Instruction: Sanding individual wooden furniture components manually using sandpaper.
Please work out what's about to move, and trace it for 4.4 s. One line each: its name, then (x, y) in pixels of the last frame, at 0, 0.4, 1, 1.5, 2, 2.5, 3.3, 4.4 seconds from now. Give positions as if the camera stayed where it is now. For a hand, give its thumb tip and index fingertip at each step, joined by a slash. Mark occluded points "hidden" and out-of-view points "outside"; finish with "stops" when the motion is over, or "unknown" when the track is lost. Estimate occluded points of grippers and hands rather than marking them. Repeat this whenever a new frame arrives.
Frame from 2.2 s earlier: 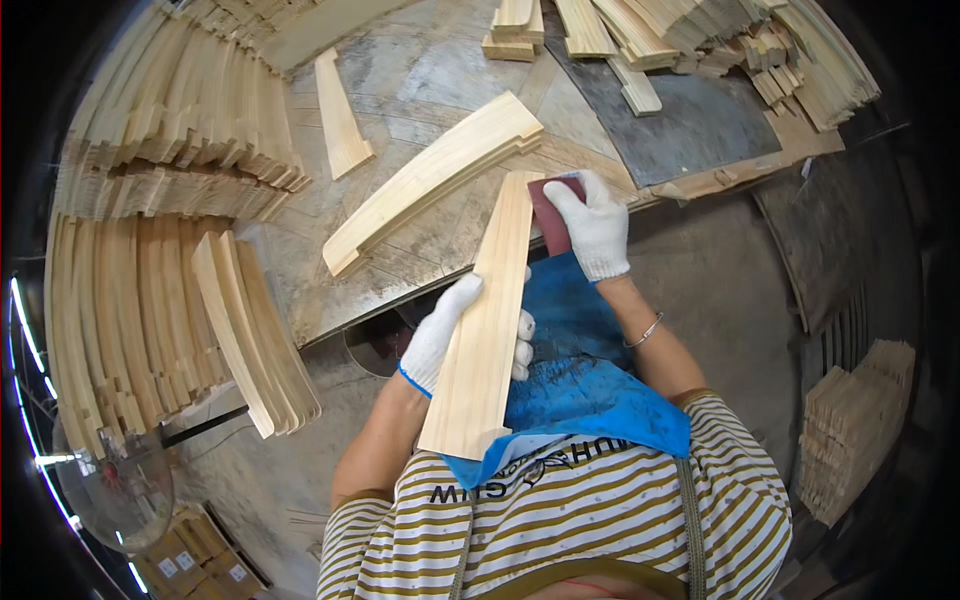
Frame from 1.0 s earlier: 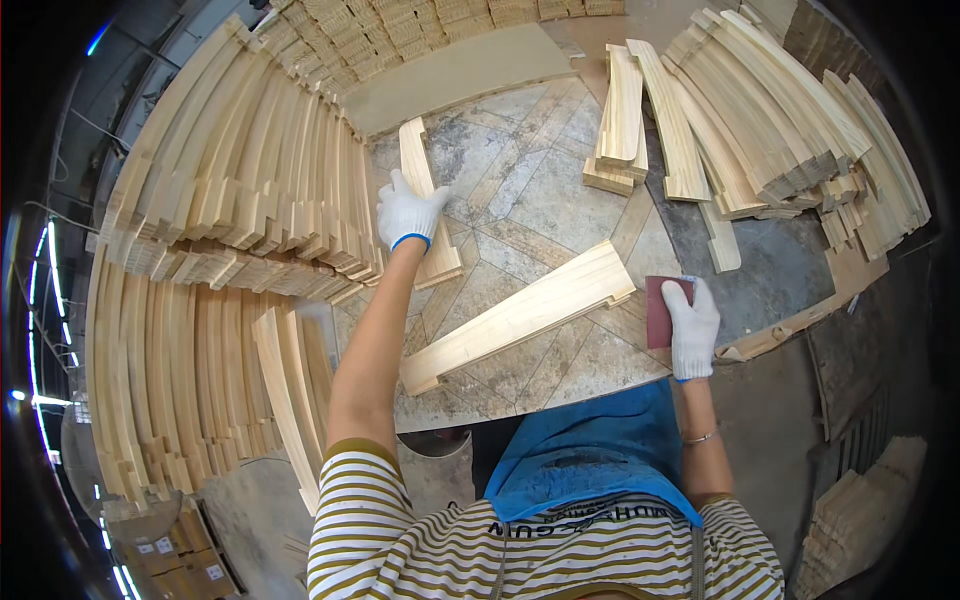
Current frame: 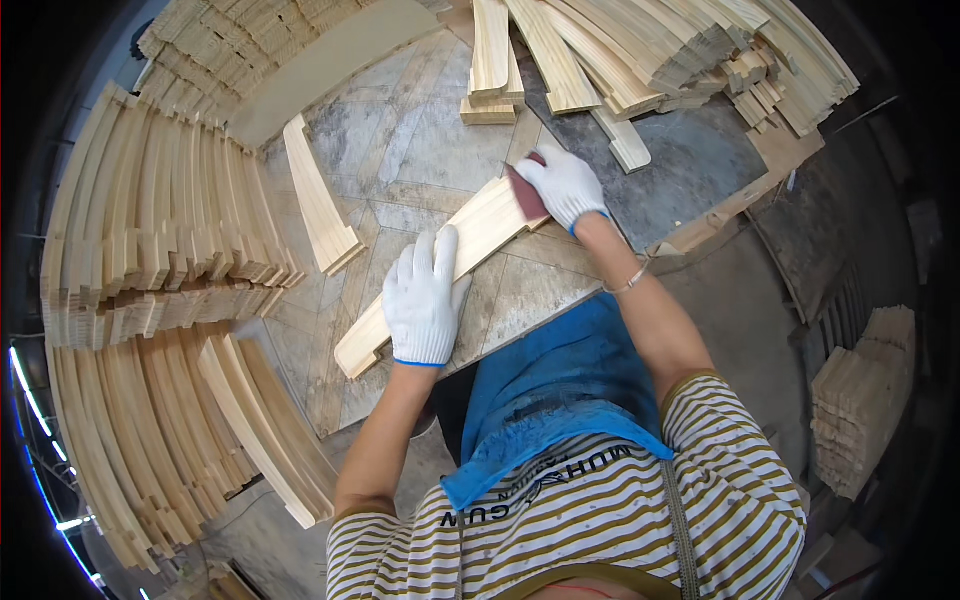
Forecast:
dark red sandpaper: (528, 189) (593, 214) (531, 189) (481, 280) (508, 244) (557, 230) (546, 279) (502, 340)
curved notched wooden slat: (442, 265) (430, 265) (437, 262) (440, 276) (457, 411) (501, 440) (406, 279) (480, 318)
left hand: (464, 280)/(445, 227) (449, 266)/(429, 223) (460, 280)/(426, 228) (480, 295)/(436, 254) (448, 335)/(493, 350) (500, 380)/(517, 354) (444, 281)/(432, 263) (466, 291)/(472, 268)
right hand: (521, 166)/(534, 163) (586, 192)/(594, 191) (518, 165)/(531, 163) (476, 263)/(479, 256) (491, 224)/(489, 209) (546, 205)/(558, 197) (544, 249)/(546, 244) (489, 330)/(494, 315)

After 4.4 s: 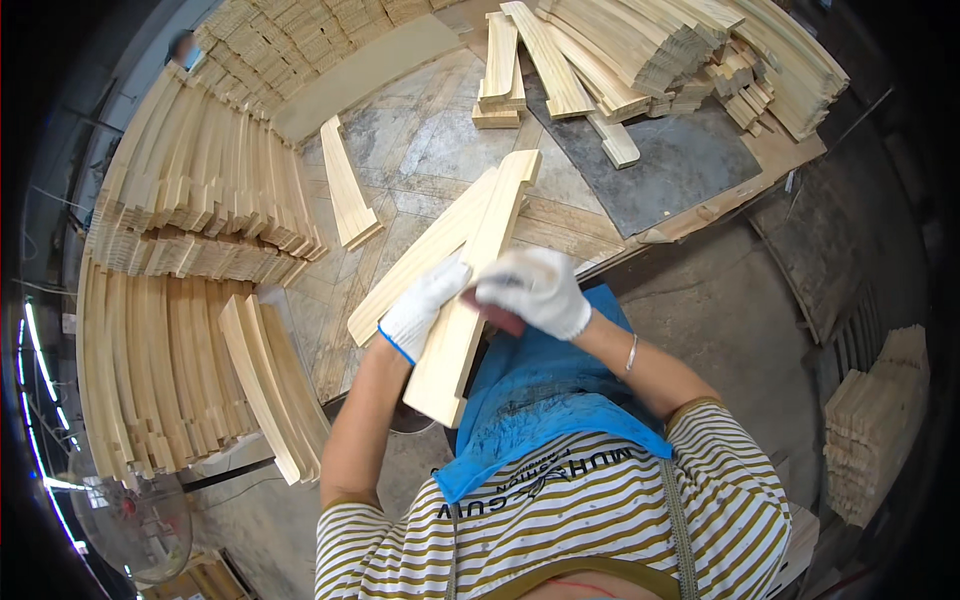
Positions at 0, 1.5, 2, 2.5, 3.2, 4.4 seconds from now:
dark red sandpaper: (495, 309) (529, 159) (504, 197) (576, 200) (578, 197) (546, 182)
curved notched wooden slat: (474, 282) (448, 236) (432, 262) (326, 209) (340, 185) (344, 175)
left hand: (465, 261)/(476, 250) (469, 259)/(444, 211) (459, 277)/(439, 247) (296, 199)/(313, 201) (342, 172)/(316, 185) (474, 258)/(448, 208)
right hand: (484, 298)/(489, 285) (519, 135)/(536, 136) (514, 176)/(501, 172) (567, 170)/(575, 172) (570, 168)/(573, 174) (536, 157)/(548, 157)

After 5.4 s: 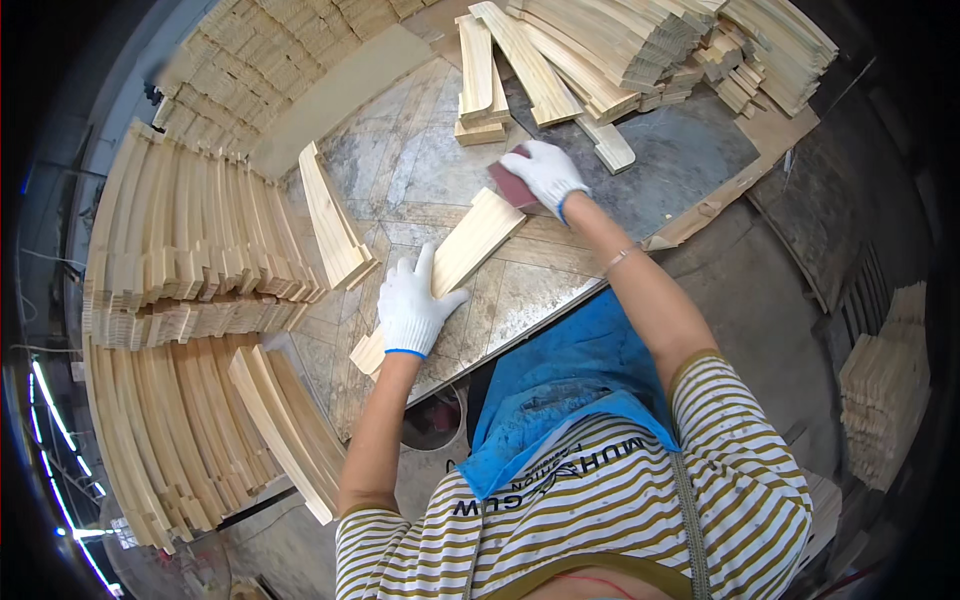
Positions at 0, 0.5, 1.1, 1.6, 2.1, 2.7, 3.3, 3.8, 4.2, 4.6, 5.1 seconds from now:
dark red sandpaper: (511, 180) (563, 200) (494, 215) (507, 231) (534, 294) (554, 320) (493, 224) (476, 388) (554, 166) (540, 187) (529, 168)
curved notched wooden slat: (439, 273) (435, 266) (443, 346) (452, 401) (479, 395) (418, 281) (476, 289) (462, 284) (447, 266) (445, 272) (436, 264)
left hand: (464, 293)/(428, 245) (457, 281)/(416, 242) (449, 319)/(471, 326) (491, 363)/(499, 327) (498, 340)/(509, 306) (493, 307)/(488, 278) (453, 277)/(462, 260) (454, 278)/(461, 265) (468, 297)/(430, 244) (460, 291)/(431, 248) (444, 281)/(423, 249)
right hand: (502, 161)/(515, 161) (552, 185)/(559, 179) (478, 193)/(487, 181) (488, 209)/(500, 204) (528, 273)/(535, 265) (545, 300)/(552, 295) (479, 219)/(483, 205) (466, 387)/(465, 375) (543, 140)/(553, 137) (528, 169)/(542, 163) (517, 144)/(531, 144)

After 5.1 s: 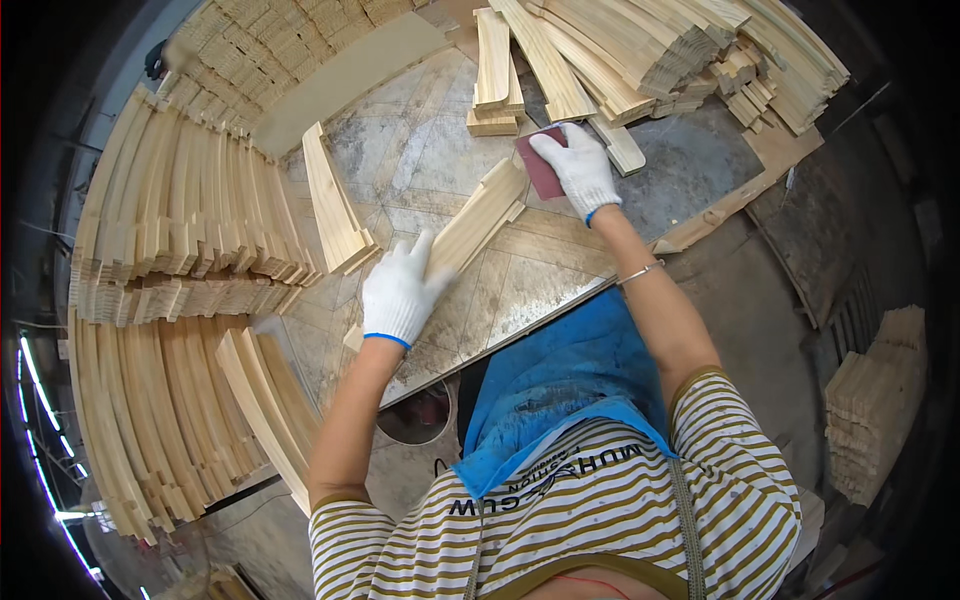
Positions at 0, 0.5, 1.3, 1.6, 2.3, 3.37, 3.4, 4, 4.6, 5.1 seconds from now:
dark red sandpaper: (542, 163) (523, 183) (540, 216) (563, 250) (518, 245) (522, 233) (527, 227) (558, 225) (517, 177) (587, 214)
curved notched wooden slat: (442, 252) (444, 260) (423, 298) (414, 310) (401, 272) (431, 301) (419, 282) (325, 193) stops
curved notched wooden slat: (461, 245) (461, 245) (461, 245) (461, 245) (461, 245) (461, 245) (461, 245) (461, 245) (447, 267) (451, 266)
left hand: (448, 270)/(428, 236) (461, 281)/(427, 244) (435, 329)/(411, 275) (443, 347)/(442, 295) (475, 292)/(460, 272) (447, 347)/(403, 274) (436, 331)/(389, 266) (350, 188)/(302, 170) (472, 291)/(441, 250) (464, 284)/(446, 252)
right hand: (533, 138)/(545, 139) (516, 161)/(531, 160) (515, 200)/(520, 188) (542, 231)/(538, 233) (499, 227)/(513, 217) (511, 216)/(506, 177) (512, 208)/(513, 163) (544, 205)/(548, 188) (502, 162)/(522, 156) (571, 193)/(584, 187)

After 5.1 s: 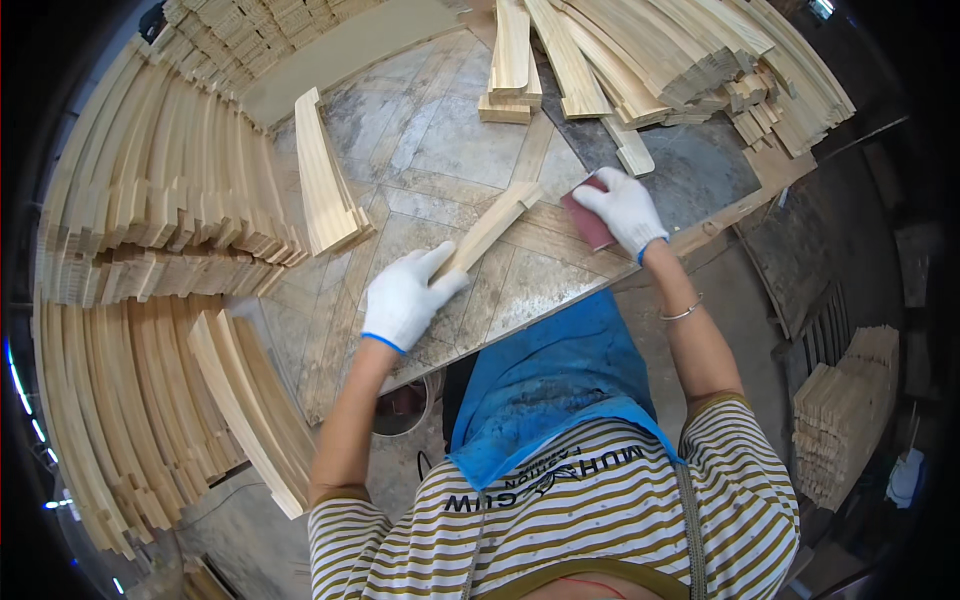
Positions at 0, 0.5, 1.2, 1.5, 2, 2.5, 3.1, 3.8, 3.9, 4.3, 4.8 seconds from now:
dark red sandpaper: (590, 214) (504, 159) (501, 241) (539, 203) (500, 236) (488, 225) (514, 267) (561, 272) (550, 280) (543, 187) (577, 198)
curved notched wooden slat: (458, 258) (436, 254) (450, 309) (457, 361) (482, 400) (468, 386) (439, 248) (446, 237) (465, 240) (496, 309) (465, 273)
left hand: (461, 277)/(442, 241) (455, 278)/(416, 232) (462, 299)/(445, 284) (434, 312)/(461, 323) (438, 321)/(476, 272) (457, 312)/(467, 266) (480, 272)/(465, 258) (420, 220)/(423, 205) (439, 219)/(439, 207) (467, 279)/(475, 257) (451, 283)/(425, 243)
right hand: (577, 192)/(588, 187) (492, 138)/(507, 136) (499, 219)/(498, 214) (530, 175)/(529, 177) (472, 227)/(476, 233) (468, 218)/(476, 227) (509, 245)/(523, 237) (555, 244)/(557, 238) (545, 248)/(546, 239) (537, 164)/(543, 155) (572, 173)/(579, 173)

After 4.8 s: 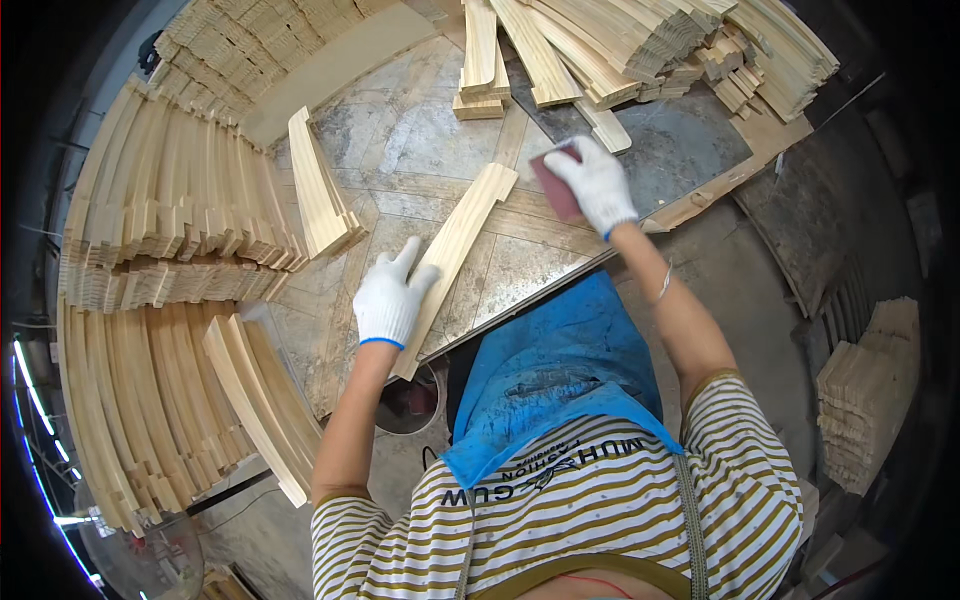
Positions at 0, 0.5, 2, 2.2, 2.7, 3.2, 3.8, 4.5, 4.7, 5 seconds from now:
dark red sandpaper: (557, 181) (543, 189) (491, 191) (490, 194) (514, 175) (525, 158) (537, 213) (399, 254) (376, 263) (362, 256)
curved notched wooden slat: (446, 261) (443, 259) (445, 293) (442, 280) (422, 279) (436, 304) (309, 185) (319, 188) stops
left hand: (441, 275)/(416, 240) (459, 283)/(424, 240) (453, 295)/(444, 281) (447, 292)/(434, 264) (422, 297)/(412, 266) (449, 323)/(433, 281) (317, 152)/(280, 157) (335, 170)/(284, 164) (340, 174)/(287, 166) (340, 175)/(304, 167)
right hand: (547, 157)/(558, 157) (529, 168)/(543, 164) (473, 176)/(479, 164) (467, 166)/(477, 161) (499, 150)/(510, 142) (511, 136)/(524, 131) (526, 189)/(535, 182) (385, 249)/(385, 232) (364, 256)/(368, 240) (350, 253)/(356, 244)

